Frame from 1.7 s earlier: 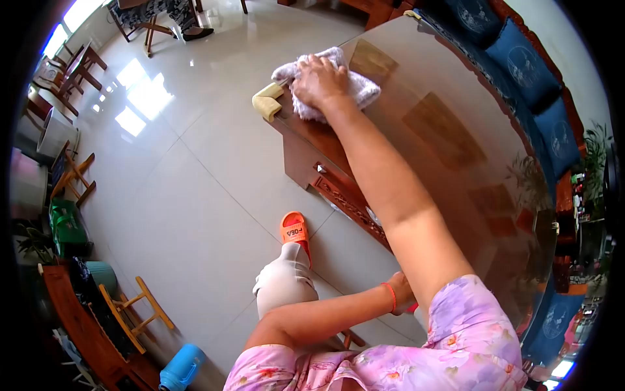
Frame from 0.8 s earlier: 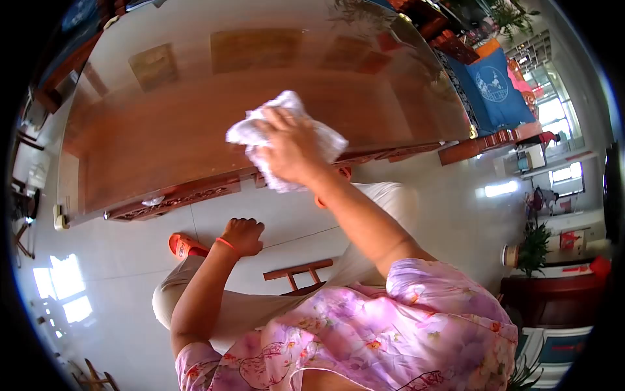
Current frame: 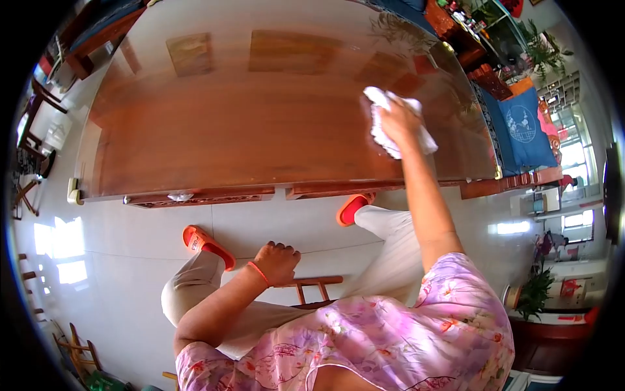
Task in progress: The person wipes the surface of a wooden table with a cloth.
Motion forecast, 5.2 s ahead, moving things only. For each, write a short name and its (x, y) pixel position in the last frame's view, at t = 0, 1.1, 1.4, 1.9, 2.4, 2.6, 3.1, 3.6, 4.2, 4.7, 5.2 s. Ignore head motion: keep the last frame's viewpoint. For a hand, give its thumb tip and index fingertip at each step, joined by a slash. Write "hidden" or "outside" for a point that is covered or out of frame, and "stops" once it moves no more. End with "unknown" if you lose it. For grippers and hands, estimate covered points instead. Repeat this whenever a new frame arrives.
pale lilac cleaning cloth: (398, 122) (106, 88) (102, 92) (99, 99) (160, 41) (195, 31) (328, 34) (438, 97) (375, 57) (212, 29) (105, 91)
left hand: (287, 270)/(290, 260) (259, 238)/(261, 229) (255, 240)/(256, 231) (256, 235)/(259, 229) (261, 236)/(261, 222) (269, 235)/(269, 225) (288, 238)/(286, 225) (296, 242)/(293, 229) (281, 249)/(283, 237) (248, 251)/(248, 238) (246, 255)/(244, 243)
right hand: (383, 107)/(388, 96) (89, 99)/(95, 88) (86, 106)/(88, 95) (84, 114)/(84, 103) (141, 43)/(152, 30) (173, 29)/(188, 19) (312, 23)/(324, 18) (436, 86)/(442, 88) (364, 43)/(376, 46) (195, 24)/(210, 18) (87, 105)/(91, 96)

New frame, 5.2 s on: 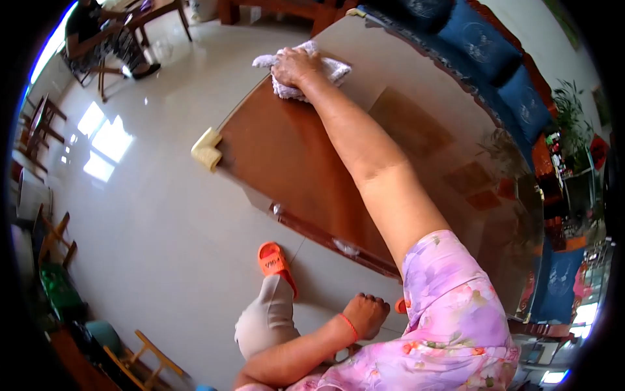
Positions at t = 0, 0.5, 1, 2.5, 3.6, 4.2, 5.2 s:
pale lilac cleaning cloth: (303, 70) (284, 144) (325, 157) (339, 195) (501, 297) (518, 318) (432, 219)
left hand: (374, 324)/(375, 313) (384, 318)/(399, 303) (413, 314)/(427, 296) (378, 327)/(394, 314) (391, 343)/(396, 328) (418, 360)/(423, 348) (445, 321)/(447, 319)
right hand: (275, 67)/(279, 60) (248, 158)/(253, 126) (290, 155)/(300, 133) (304, 192)/(318, 168) (502, 290)/(508, 277) (522, 311)/(528, 305) (417, 225)/(420, 205)

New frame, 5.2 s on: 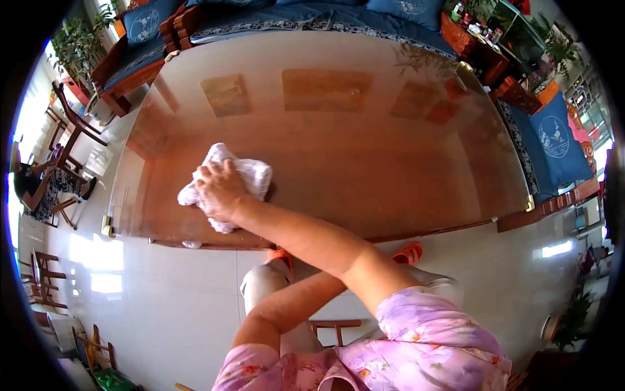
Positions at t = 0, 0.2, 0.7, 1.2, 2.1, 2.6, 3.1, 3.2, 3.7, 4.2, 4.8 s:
pale lilac cleaning cloth: (227, 186) (213, 159) (342, 93) (460, 128) (406, 165) (232, 219) (399, 173) (431, 173) (471, 192) (327, 212) (430, 188)
left hand: (373, 268)/(381, 264) (373, 275)/(380, 268) (374, 277)/(381, 272) (378, 279)/(381, 274) (361, 292)/(364, 289) (371, 286)/(386, 273) (360, 288)/(362, 285) (359, 287)/(361, 285) (353, 292)/(355, 290) (345, 307)/(345, 294) (298, 324)/(302, 314)
right hand: (202, 202)/(202, 184) (191, 170)/(193, 156) (324, 82)/(329, 76) (453, 115)/(458, 115) (390, 154)/(393, 136) (209, 237)/(203, 215) (384, 163)/(385, 145) (419, 161)/(422, 145) (463, 177)/(474, 173) (299, 209)/(305, 192) (414, 178)/(417, 161)

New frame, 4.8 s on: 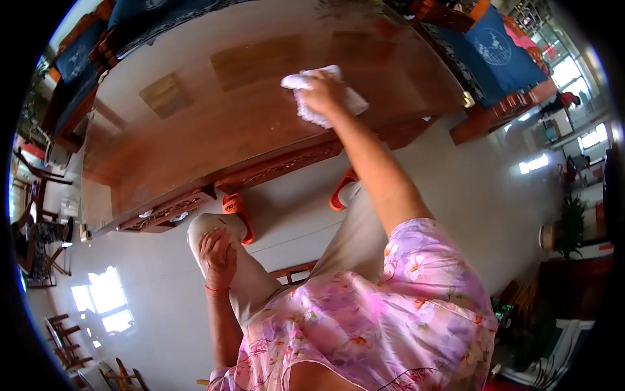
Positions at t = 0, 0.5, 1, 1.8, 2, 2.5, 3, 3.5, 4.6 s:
pale lilac cleaning cloth: (324, 95) (399, 101) (220, 158) (424, 107) (441, 104) (451, 95) (453, 85) (447, 95) (414, 68)
left hand: (230, 246)/(229, 235) (227, 245)/(223, 236) (241, 243)/(235, 233) (263, 231)/(257, 222) (262, 224)/(254, 216) (261, 211)/(253, 201) (264, 206)/(256, 197) (299, 212)/(294, 201) (372, 194)/(364, 185)
right hand: (303, 90)/(303, 76) (386, 89)/(394, 79) (203, 176)/(199, 155) (413, 92)/(421, 84) (432, 87)/(443, 85) (444, 81)/(450, 79) (446, 71)/(452, 77) (436, 81)/(445, 81) (400, 61)/(401, 51)

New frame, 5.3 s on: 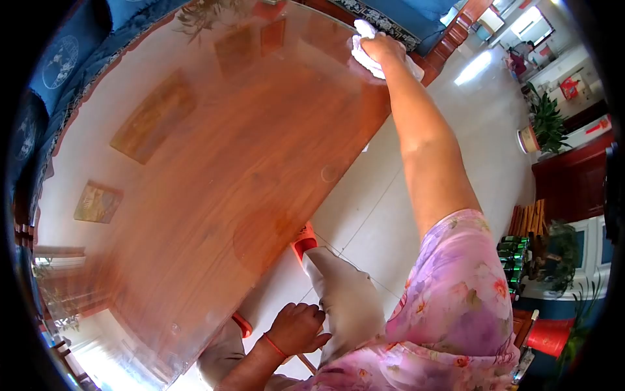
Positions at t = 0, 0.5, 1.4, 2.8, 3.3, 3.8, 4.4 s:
pale lilac cleaning cloth: (382, 53) (385, 89) (155, 307) (254, 40) (328, 27) (371, 71) (260, 200)
left hand: (327, 336)/(316, 321) (314, 358)/(303, 344) (294, 380)/(286, 366) (316, 334)/(308, 321) (316, 335)/(309, 323) (313, 353)/(302, 342) (301, 375)/(293, 362)
right hand: (363, 38)/(377, 36) (367, 79)/(372, 58) (158, 321)/(133, 304) (226, 37)/(237, 28) (312, 17)/(333, 17) (352, 59)/(363, 51) (235, 209)/(214, 181)

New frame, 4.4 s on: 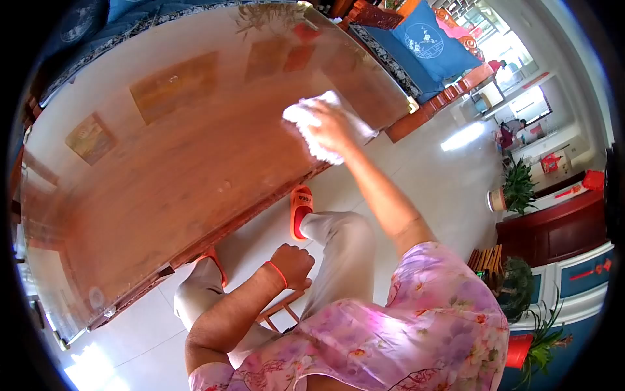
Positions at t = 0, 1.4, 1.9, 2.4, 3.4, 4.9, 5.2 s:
pale lilac cleaning cloth: (327, 125) (380, 85) (392, 91) (375, 112) (308, 79) (396, 86) (393, 90)
left hand: (307, 282)/(301, 268) (318, 250)/(312, 240) (313, 260)/(310, 248) (309, 270)/(305, 259) (304, 265)/(300, 255) (312, 254)/(306, 245) (307, 259)/(304, 251)
right hand: (308, 126)/(303, 106) (370, 80)/(380, 73) (386, 86)/(395, 84) (366, 111)/(376, 102) (294, 82)/(299, 70) (388, 78)/(400, 81) (387, 84)/(394, 84)

